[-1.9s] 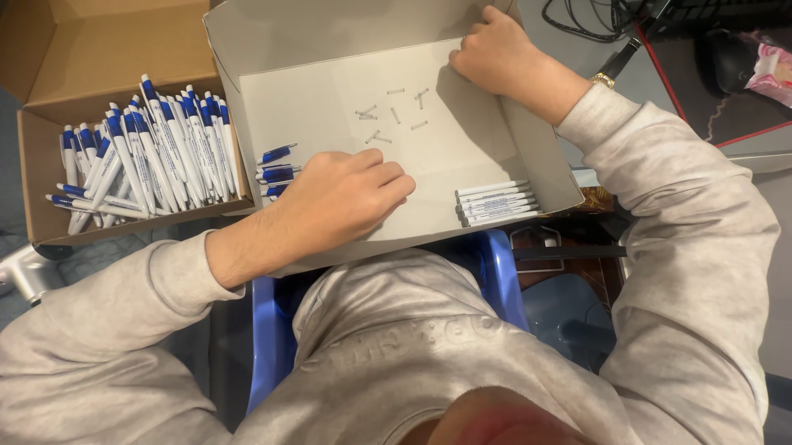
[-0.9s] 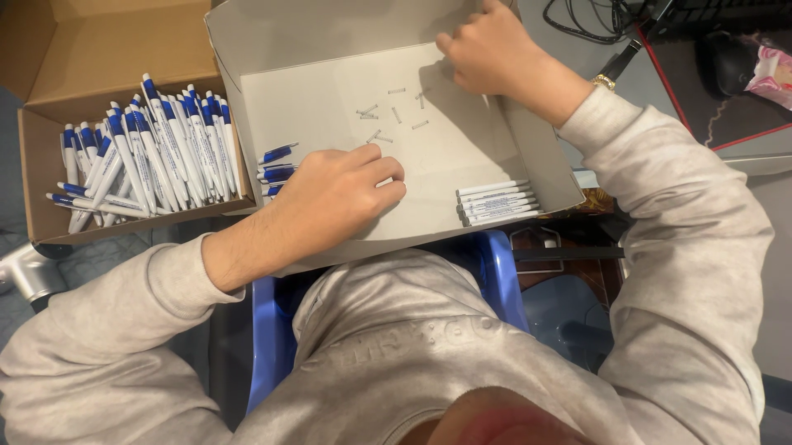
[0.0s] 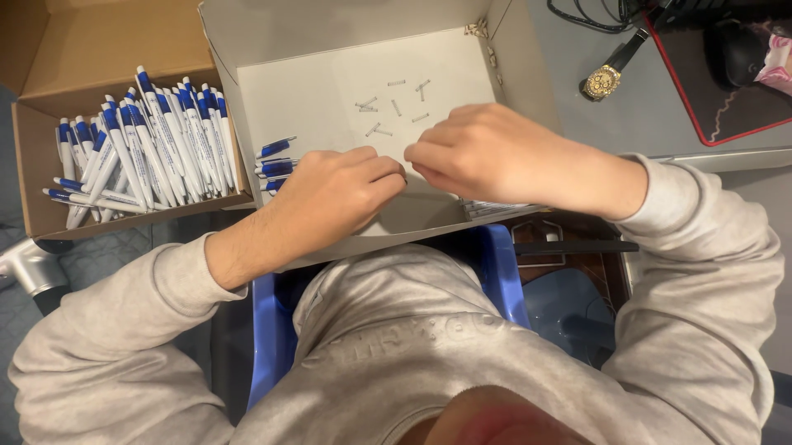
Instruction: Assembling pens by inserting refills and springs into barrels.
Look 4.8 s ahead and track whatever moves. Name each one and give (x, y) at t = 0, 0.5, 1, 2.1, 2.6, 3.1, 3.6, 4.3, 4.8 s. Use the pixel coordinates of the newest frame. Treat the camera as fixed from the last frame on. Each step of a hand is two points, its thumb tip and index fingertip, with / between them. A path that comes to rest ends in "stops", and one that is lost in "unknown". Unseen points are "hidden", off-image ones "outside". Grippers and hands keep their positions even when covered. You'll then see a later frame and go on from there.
left hand: (389, 182)/(384, 192) (393, 199)/(400, 191) (401, 194)/(396, 180) (396, 190)/(387, 186) (394, 190)/(386, 185) (309, 178)/(309, 178) (279, 163)/(288, 161) (283, 160)/(296, 157) (327, 163)/(329, 150)
right hand: (422, 159)/(436, 169) (424, 172)/(436, 180) (421, 183)/(432, 189) (408, 183)/(429, 188) (405, 184)/(422, 186) (410, 184)/(410, 188) (407, 189)/(404, 191) (402, 186)/(404, 190) (405, 170)/(401, 178)

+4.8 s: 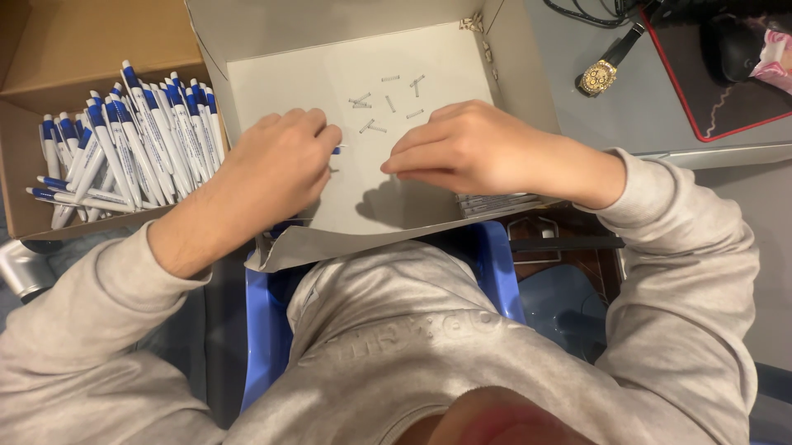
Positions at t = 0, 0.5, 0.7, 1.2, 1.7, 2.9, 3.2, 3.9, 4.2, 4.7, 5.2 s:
white pen barrel: hidden hidden hidden hidden hidden hidden hidden (421, 167) (423, 170) (423, 182) (437, 194)
blue pen cap with clip: (335, 150) (377, 155) (377, 159) (385, 163) (387, 165) hidden hidden (351, 180) (354, 181) (351, 192) (361, 214)
left hand: (319, 160)/(320, 147) (378, 167)/(372, 151) (378, 168)/(374, 154) (385, 173)/(378, 158) (388, 173)/(377, 160) (401, 183)/(399, 164) (399, 177)/(377, 187) (355, 192)/(357, 173) (360, 194)/(361, 170) (364, 207)/(363, 170) (369, 222)/(371, 203)
right hand: (398, 167)/(394, 175) (428, 157)/(397, 154) (430, 155)/(395, 152) (422, 170)/(404, 154) (410, 173)/(404, 157) (419, 182)/(418, 178) (413, 190)/(417, 178) (458, 165)/(442, 152) (464, 161)/(445, 155) (464, 177)/(451, 167) (466, 178)/(467, 179)

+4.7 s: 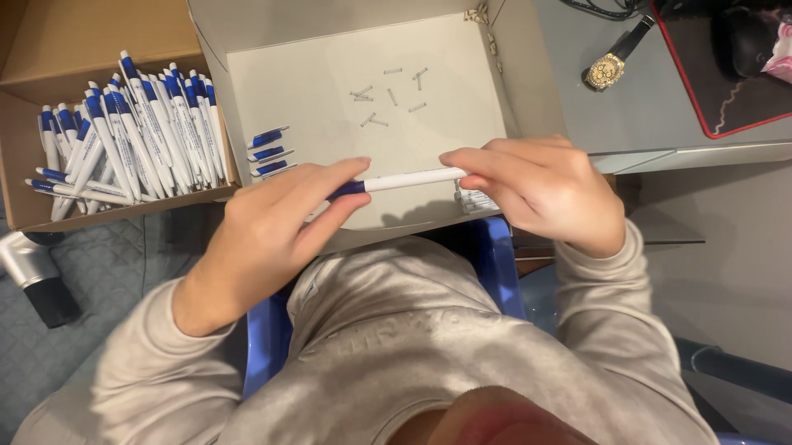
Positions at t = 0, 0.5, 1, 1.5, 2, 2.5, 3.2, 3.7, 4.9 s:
white pen barrel: (423, 178) (437, 191) (430, 188) (436, 183) (432, 171) (434, 180) (434, 181) (441, 185) (441, 185)
blue pen cap with clip: (349, 188) (359, 210) (354, 208) (360, 201) (348, 193) (352, 199) (346, 200) (354, 202) (359, 194)
left hand: (362, 203)/(362, 166) (367, 219)/(369, 199) (362, 208)/(365, 198) (369, 203)/(378, 188) (364, 196)/(368, 177) (368, 199)/(375, 179) (363, 201)/(366, 183) (372, 202)/(375, 184) (371, 201)/(375, 187)
right hand: (465, 174)/(451, 163) (467, 175)/(467, 175) (471, 163)/(461, 184) (482, 156)/(478, 191) (464, 159)/(463, 150) (470, 165)/(466, 179) (482, 187)/(457, 149) (470, 176)/(469, 181) (465, 184)/(443, 180)

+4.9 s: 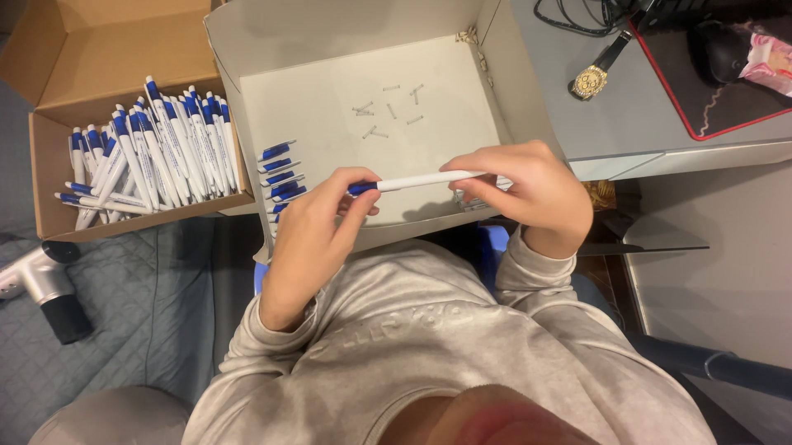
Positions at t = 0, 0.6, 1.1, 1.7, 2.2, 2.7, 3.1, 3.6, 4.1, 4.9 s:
white pen barrel: (439, 178) (447, 183) (448, 191) (438, 178) (442, 181) (442, 188) (443, 187) (411, 189) (161, 180) (156, 186)
blue pen cap with clip: (363, 188) (372, 197) (371, 206) (356, 196) (362, 199) (366, 202) (369, 204) (324, 218) (37, 215) (96, 110)
left hand: (374, 194)/(377, 182) (385, 207)/(386, 198) (388, 212)/(392, 195) (371, 198)/(375, 183) (380, 202)/(385, 183) (385, 206)/(388, 188) (388, 207)/(391, 188) (358, 213)/(349, 202) (61, 204)/(55, 190) (100, 110)/(97, 95)
right hand: (462, 177)/(441, 173) (468, 186)/(453, 178) (479, 182)/(461, 200) (468, 176)/(472, 160) (481, 172)/(477, 173) (490, 172)/(486, 200) (495, 168)/(500, 206) (484, 174)/(481, 197) (480, 164)/(483, 191) (473, 166)/(481, 187)

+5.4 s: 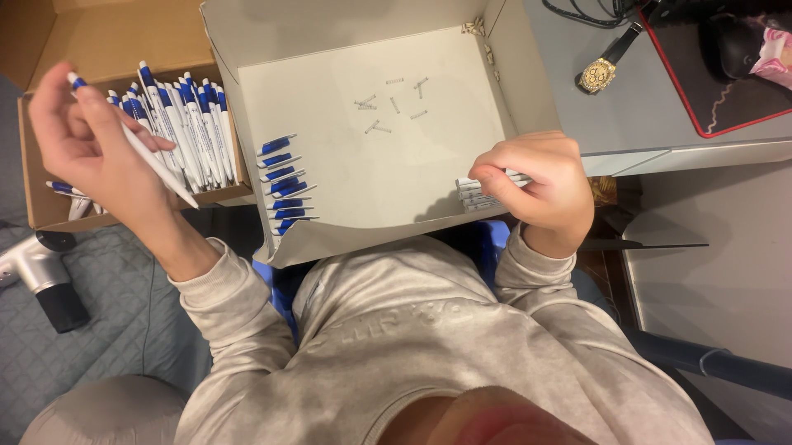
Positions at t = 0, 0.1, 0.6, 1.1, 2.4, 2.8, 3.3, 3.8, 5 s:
white pen barrel: (151, 158) (155, 164) (180, 136) hidden hidden hidden hidden hidden hidden
blue pen cap with clip: (80, 85) (95, 88) (129, 82) hidden hidden hidden hidden hidden hidden
left hand: (81, 89)/(73, 68) (97, 90)/(100, 75) (164, 92)/(83, 61) (199, 111)/(169, 76) (295, 140)/(291, 135) (342, 195)/(338, 194) (331, 224)/(328, 220) (321, 224)/(322, 228) (310, 209)/(325, 206)
right hand: (479, 161)/(486, 183) (478, 159)/(487, 182) (481, 157)/(488, 181) (478, 158)/(485, 180) (469, 161)/(475, 176) (472, 151)/(468, 174) (469, 153)/(463, 172) (468, 153)/(461, 172) (462, 155)/(468, 172)

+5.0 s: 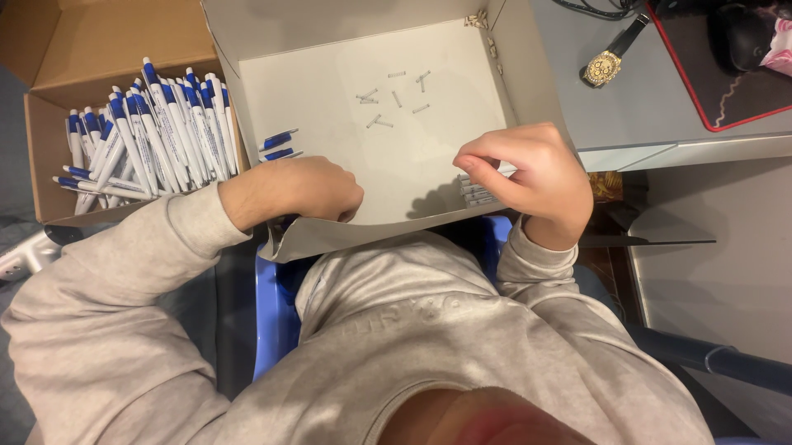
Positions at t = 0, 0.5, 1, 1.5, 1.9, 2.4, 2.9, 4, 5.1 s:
thin white ink refill: hidden hidden (357, 221) (381, 187) (422, 179) (438, 176) (443, 165) (450, 157) (451, 159)
left hand: (312, 208)/(326, 205) (319, 223)/(319, 228) (320, 226)/(323, 227) (361, 196)/(351, 193) (407, 190)/(410, 181) (426, 178)/(430, 176) (399, 137)/(395, 129) (359, 131)/(347, 124) (347, 95)/(345, 103)
right hand: (461, 155)/(467, 172) (465, 151)/(458, 168) (466, 152)/(459, 167) (464, 152)/(455, 165) (463, 159)/(449, 167) (452, 174)/(449, 178) (456, 169)/(459, 178) (460, 166)/(459, 171) (460, 164)/(460, 172)

